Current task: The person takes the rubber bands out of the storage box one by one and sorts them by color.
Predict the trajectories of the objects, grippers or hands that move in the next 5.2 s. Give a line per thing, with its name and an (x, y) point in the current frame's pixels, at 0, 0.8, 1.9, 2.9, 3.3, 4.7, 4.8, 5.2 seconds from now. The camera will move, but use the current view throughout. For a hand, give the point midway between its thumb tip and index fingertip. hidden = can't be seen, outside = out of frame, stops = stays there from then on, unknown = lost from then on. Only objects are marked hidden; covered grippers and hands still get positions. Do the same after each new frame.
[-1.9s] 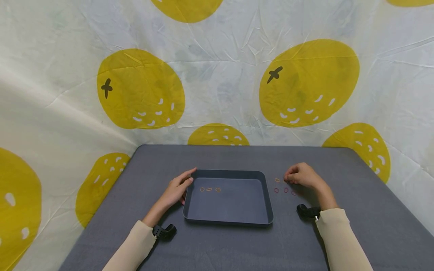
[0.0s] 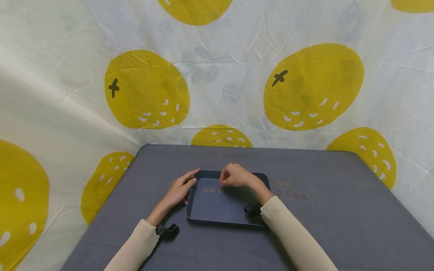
yellow rubber band: (220, 190) (221, 189) (225, 183) (258, 174) (268, 171) (295, 183) stops
right hand: (226, 185) (225, 191) (230, 183) (263, 175) (274, 172) (302, 185) stops

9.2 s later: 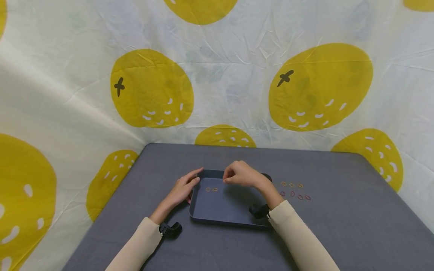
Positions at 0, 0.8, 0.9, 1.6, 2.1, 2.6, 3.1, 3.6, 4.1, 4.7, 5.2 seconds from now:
yellow rubber band: (215, 190) (215, 190) (215, 190) (216, 190) (218, 187) (232, 175) (258, 169) (285, 170) (307, 178) (309, 187) (309, 187)
right hand: (228, 183) (220, 191) (219, 191) (220, 192) (223, 187) (238, 177) (264, 171) (292, 173) (313, 181) (315, 189) (316, 188)

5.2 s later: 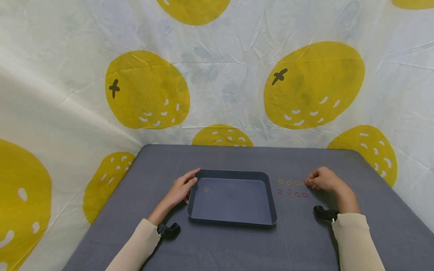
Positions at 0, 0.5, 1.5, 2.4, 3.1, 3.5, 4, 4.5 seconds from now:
yellow rubber band: (206, 190) (206, 190) (206, 190) (206, 190) (207, 189) (207, 190) (209, 189) (219, 183)
right hand: (312, 185) (310, 181) (270, 175) (214, 184) (211, 191) (211, 191) (212, 190) (224, 184)

